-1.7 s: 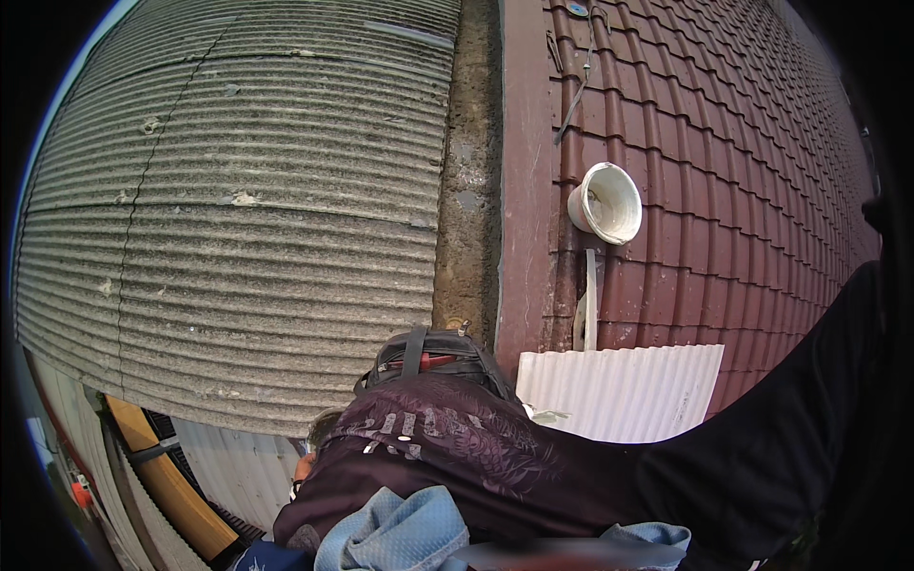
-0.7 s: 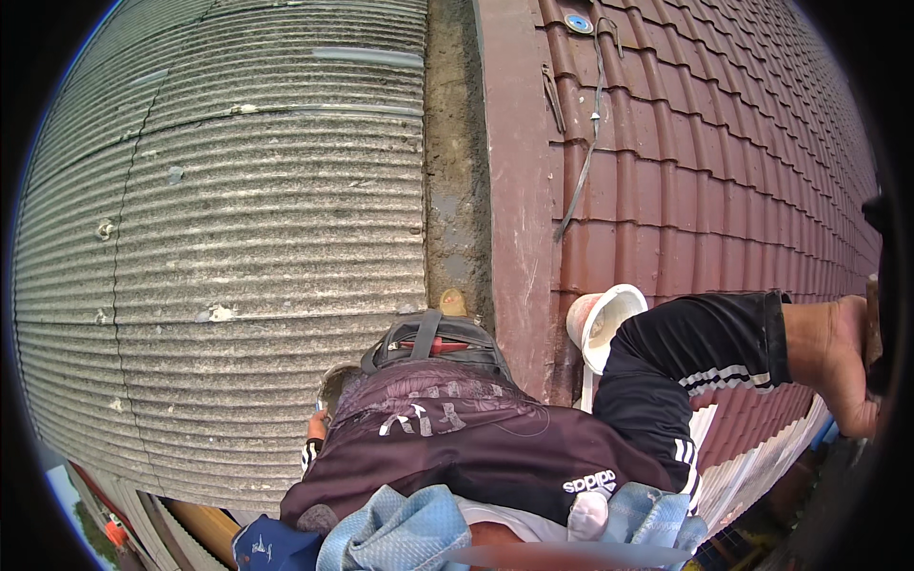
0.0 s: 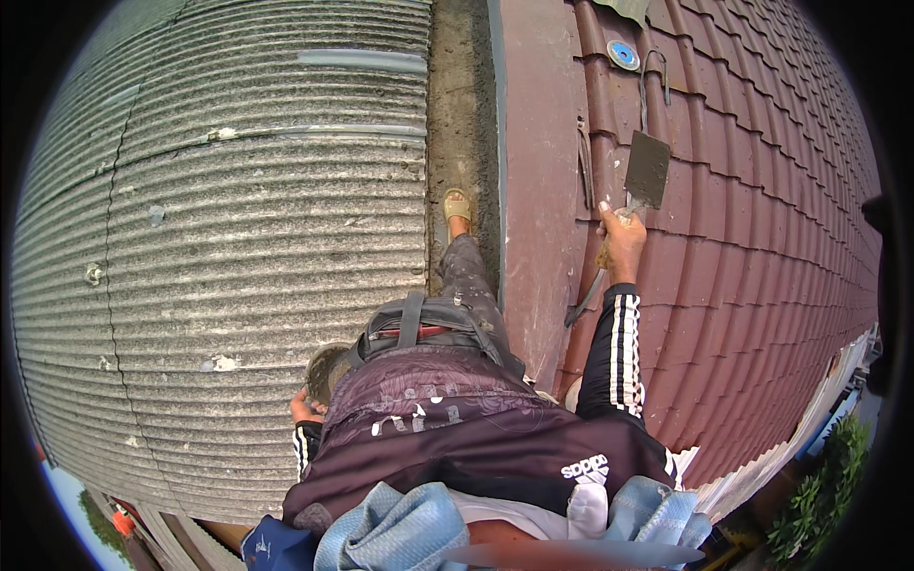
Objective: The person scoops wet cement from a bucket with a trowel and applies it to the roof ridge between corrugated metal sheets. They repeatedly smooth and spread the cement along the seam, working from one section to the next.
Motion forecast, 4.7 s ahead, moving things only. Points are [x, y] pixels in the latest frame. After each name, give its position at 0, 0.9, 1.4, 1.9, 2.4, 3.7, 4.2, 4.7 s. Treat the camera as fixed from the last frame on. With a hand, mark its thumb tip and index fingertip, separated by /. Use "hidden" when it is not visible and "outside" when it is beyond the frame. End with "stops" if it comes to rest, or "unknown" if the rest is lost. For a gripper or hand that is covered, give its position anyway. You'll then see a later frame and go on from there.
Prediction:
black cement bucket with blue handle: [331, 374] [328, 164] [340, 62] [360, 8] outside outside outside outside
square-bladed trowel with wooden handle: [641, 190] outside outside hidden hidden hidden hidden hidden
left hand: [300, 390]/[306, 395] [282, 179]/[291, 194] [299, 64]/[305, 73] [319, 8]/[327, 11] outside outside outside outside
right hand: [603, 206]/[608, 218] outside outside outside unknown

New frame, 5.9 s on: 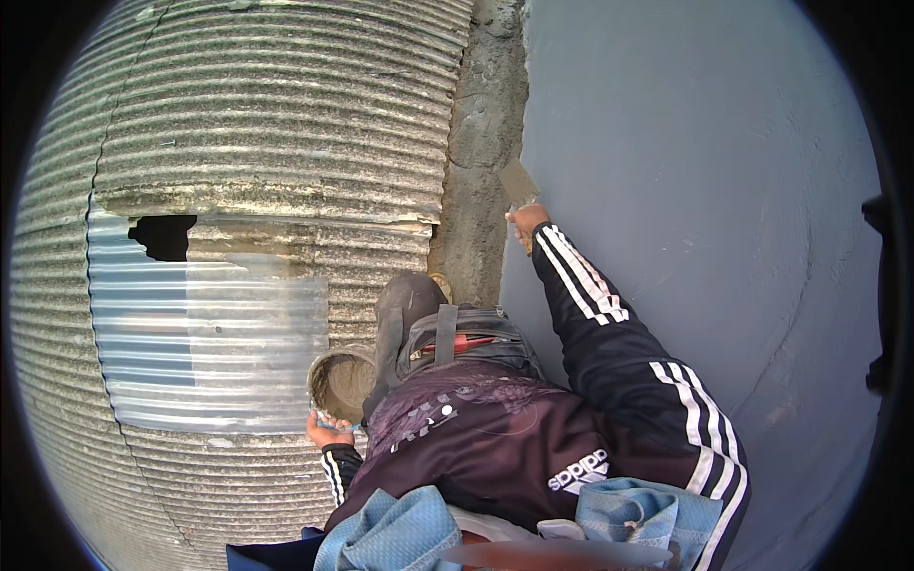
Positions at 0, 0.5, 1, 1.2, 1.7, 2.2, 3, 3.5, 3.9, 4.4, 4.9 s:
black cement bucket with blue handle: [346, 384] [357, 272] [376, 140] [389, 86] [416, 21] [425, 19] [418, 33] [420, 32] [418, 40] [421, 43] [427, 40]
square-bladed trowel with wooden handle: [523, 197] [526, 162] [525, 117] [519, 102] [495, 81] [478, 50] [429, 50] [431, 44] [446, 40] [489, 69] [438, 52]
left hand: [310, 408]/[321, 417] [314, 281]/[322, 295] [339, 136]/[340, 147] [357, 80]/[357, 87] [387, 12]/[387, 16] [401, 9]/[401, 14] [388, 19]/[378, 30] [389, 19]/[380, 30] [384, 23]/[373, 35] [387, 23]/[378, 35] [392, 26]/[387, 36]
right hand: [506, 216]/[514, 225] [513, 177]/[521, 186] [513, 127]/[520, 137] [510, 111]/[517, 119] [488, 86]/[499, 95] [477, 56]/[486, 61] [435, 52]/[435, 56] [442, 52]/[444, 49] [461, 49]/[462, 50] [494, 74]/[496, 75] [447, 55]/[445, 56]

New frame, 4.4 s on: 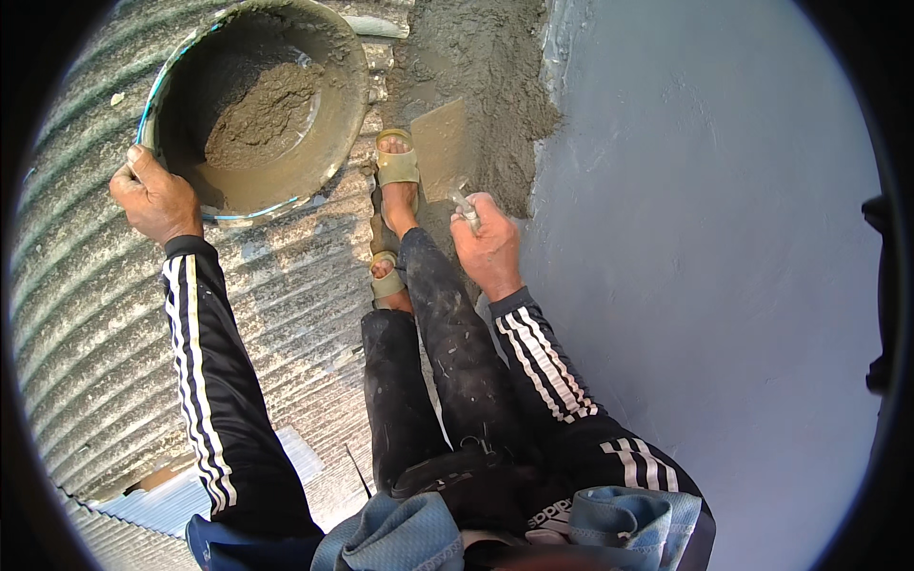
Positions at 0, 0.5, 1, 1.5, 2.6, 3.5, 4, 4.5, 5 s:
black cement bucket with blue handle: [257, 111] [266, 116] [271, 122] [282, 129] [296, 142] [306, 146] stops
square-bladed trowel with wooden handle: [451, 174] [310, 132] [421, 212] [396, 190] [532, 145] [342, 164] [536, 107] [354, 148] [328, 157]
left hand: [138, 144]/[142, 163] [152, 145]/[162, 160] [153, 151]/[159, 164] [167, 156]/[170, 169] [180, 182]/[187, 184] [195, 182]/[199, 187] [188, 191]/[194, 193] [197, 181]/[201, 188] [195, 186]/[202, 190]
right hand: [465, 210]/[468, 206] [335, 149]/[332, 137] [433, 218]/[428, 221] [421, 220]/[430, 213] [520, 164]/[514, 165] [372, 189]/[378, 181] [534, 123]/[528, 126] [372, 168]/[372, 166] [368, 183]/[374, 168]

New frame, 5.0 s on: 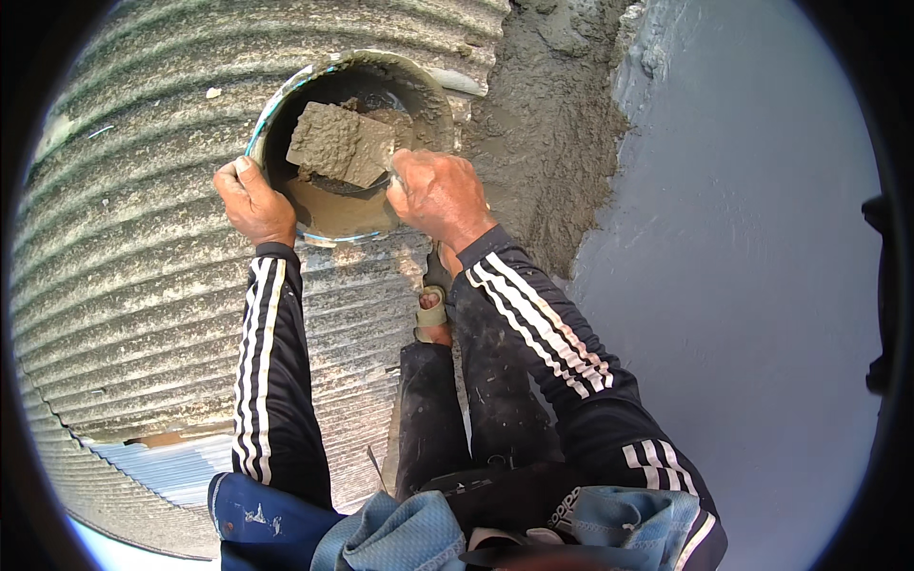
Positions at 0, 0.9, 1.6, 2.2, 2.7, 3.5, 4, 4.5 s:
black cement bucket with blue handle: [353, 146] [353, 146] [349, 150] [349, 149] [351, 149] [351, 153] [372, 144] [377, 139]
square-bladed trowel with wooden handle: [368, 157] [396, 155] [409, 154] [419, 180] [380, 145] [505, 180] [407, 151] [437, 123]
left hand: [241, 158]/[247, 164] [241, 157]/[246, 165] [237, 165]/[245, 172] [235, 164]/[243, 171] [238, 166]/[246, 171] [239, 171]/[252, 186] [282, 145]/[286, 167] [277, 143]/[290, 156]
right hand: [402, 189]/[411, 175] [415, 182]/[410, 180] [472, 175]/[469, 173] [439, 204]/[440, 201] [411, 176]/[421, 165] [521, 216]/[527, 210] [418, 173]/[419, 169] [467, 154]/[475, 137]

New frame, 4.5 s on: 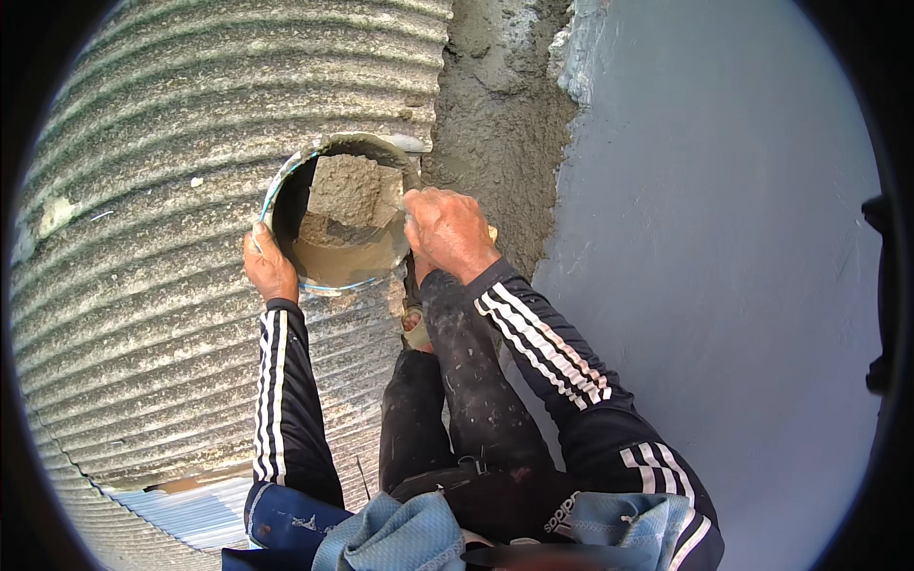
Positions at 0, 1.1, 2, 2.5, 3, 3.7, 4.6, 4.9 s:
black cement bucket with blue handle: [340, 213] [342, 227] [336, 202] [343, 205] [363, 181] outside [257, 79] [271, 53]
square-bladed trowel with wooden handle: [383, 200] [508, 188] [542, 270] [563, 244] [442, 137] [392, 7] [538, 59] [476, 57]
left hand: [259, 227]/[271, 234] [252, 251]/[268, 268] [253, 201]/[256, 206] [260, 205]/[267, 210] [279, 173]/[287, 188] outside [160, 115]/[144, 107] [169, 66]/[164, 85]
right hand: [410, 222]/[415, 207] [509, 210]/[509, 212] [534, 292]/[530, 288] [551, 274]/[548, 272] [479, 154]/[482, 151] [404, 21]/[403, 25] [530, 75]/[525, 78] [501, 79]/[503, 79]

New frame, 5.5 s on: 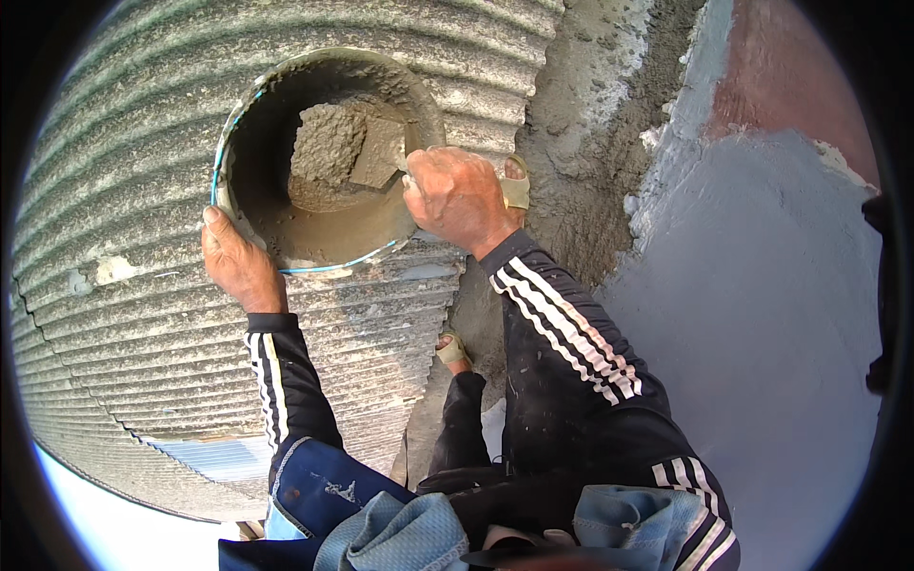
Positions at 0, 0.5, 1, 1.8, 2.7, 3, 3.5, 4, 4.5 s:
black cement bucket with blue handle: [330, 160] [317, 172] [304, 178] [309, 175] [308, 175] [305, 176] [306, 177] [310, 176] [297, 181]
square-bladed trowel with wooden handle: [383, 157] [624, 189] [594, 157] [613, 168] [571, 179] [588, 176] [584, 173] [545, 190] [569, 154]
left hand: [208, 209]/[238, 210] [211, 230]/[205, 221] [199, 232]/[202, 227] [205, 229]/[212, 223] [204, 226]/[210, 220] [203, 228]/[215, 222] [204, 228]/[213, 225] [206, 229]/[213, 221] [205, 230]/[207, 222]
right hand: [419, 187]/[423, 174] [616, 194]/[605, 192] [583, 172]/[593, 175] [593, 182]/[604, 189] [563, 200]/[574, 202] [573, 192]/[585, 196] [568, 202]/[581, 197] [548, 215]/[553, 214] [558, 169]/[560, 173]

